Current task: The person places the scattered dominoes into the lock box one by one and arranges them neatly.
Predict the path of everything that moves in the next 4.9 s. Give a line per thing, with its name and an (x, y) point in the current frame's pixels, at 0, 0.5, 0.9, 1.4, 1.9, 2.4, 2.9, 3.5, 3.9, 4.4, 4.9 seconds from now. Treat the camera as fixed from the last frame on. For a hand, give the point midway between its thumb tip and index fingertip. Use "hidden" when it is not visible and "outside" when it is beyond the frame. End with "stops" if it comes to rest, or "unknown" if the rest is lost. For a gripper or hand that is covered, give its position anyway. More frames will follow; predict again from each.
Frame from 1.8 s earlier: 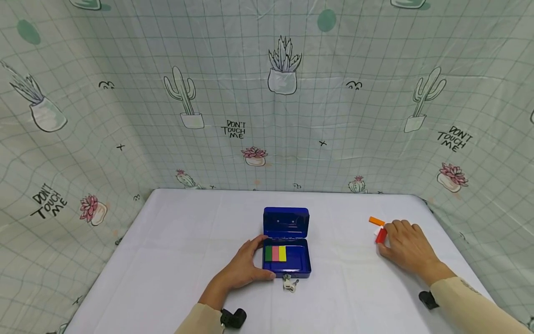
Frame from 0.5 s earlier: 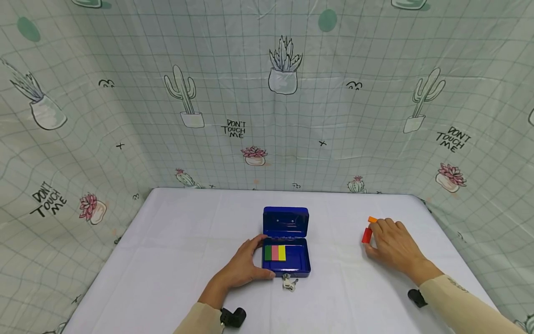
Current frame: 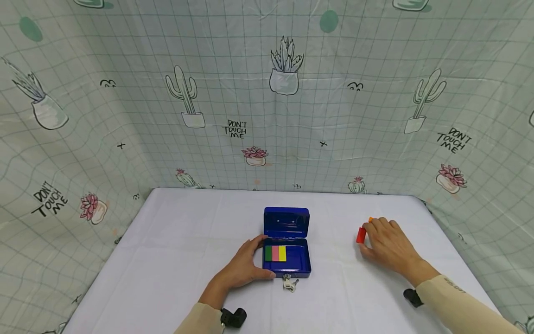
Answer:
red domino: (361, 236) (352, 235) (343, 236) (326, 238) (301, 245) (293, 249) (290, 252) stops
right hand: (365, 235) (356, 236) (347, 235) (330, 236) (303, 243) (295, 248) (293, 251) (292, 253) (291, 254) (294, 250) (310, 239)

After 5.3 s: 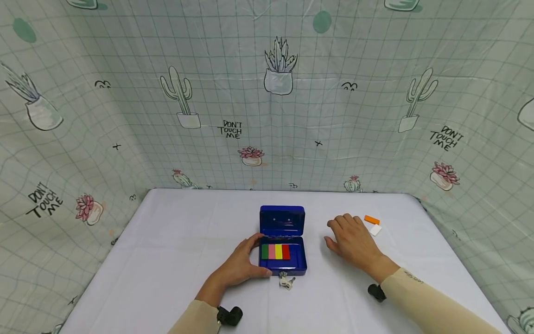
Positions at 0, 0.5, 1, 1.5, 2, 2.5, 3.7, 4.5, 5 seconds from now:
right hand: (329, 230) (360, 224) (377, 227) (378, 229) (377, 230) (377, 230) (376, 228) (376, 230) (372, 231)

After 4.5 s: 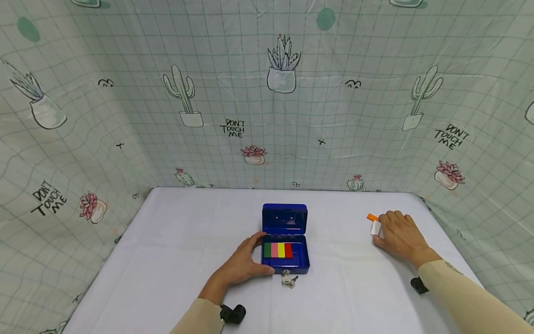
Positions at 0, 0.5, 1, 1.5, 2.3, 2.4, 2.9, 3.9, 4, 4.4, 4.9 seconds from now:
white domino: (375, 228) (371, 228) (359, 230) (346, 233) (323, 237) (319, 238) (306, 243) (296, 249) stops
right hand: (380, 229) (376, 230) (363, 228) (351, 231) (326, 236) (323, 237) (309, 241) (299, 249) stops

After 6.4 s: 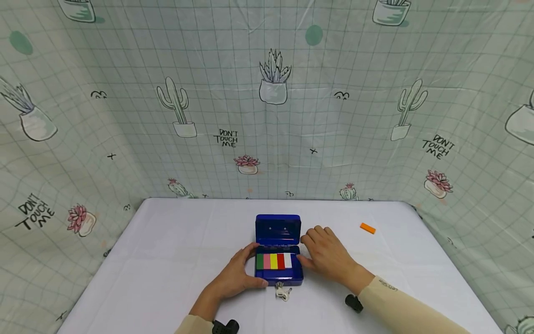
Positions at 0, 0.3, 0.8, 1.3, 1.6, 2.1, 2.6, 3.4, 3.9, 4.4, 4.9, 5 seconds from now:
orange domino: (368, 228) (368, 228) (368, 228) (368, 228) (366, 228) (362, 232) (362, 231) (361, 230) (358, 230) (354, 231) (344, 232) (340, 233)
right hand: (302, 247) (321, 239) (352, 227) (368, 228) (369, 234) (365, 238) (368, 231) (364, 231) (364, 231) (359, 231) (349, 233) (346, 234)

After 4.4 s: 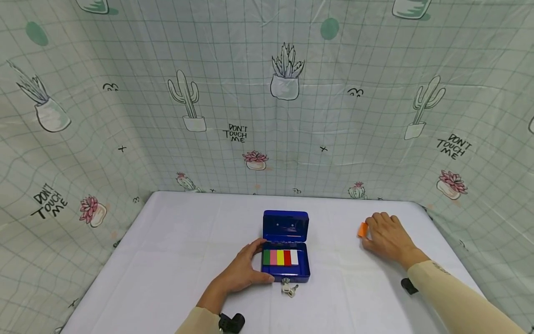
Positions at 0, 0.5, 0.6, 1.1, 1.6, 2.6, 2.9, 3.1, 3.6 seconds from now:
orange domino: (363, 230) (353, 232) (349, 233) (329, 241) (307, 250) (300, 253) (300, 256) hidden hidden
right hand: (367, 230) (357, 232) (354, 233) (334, 239) (311, 248) (305, 252) stops

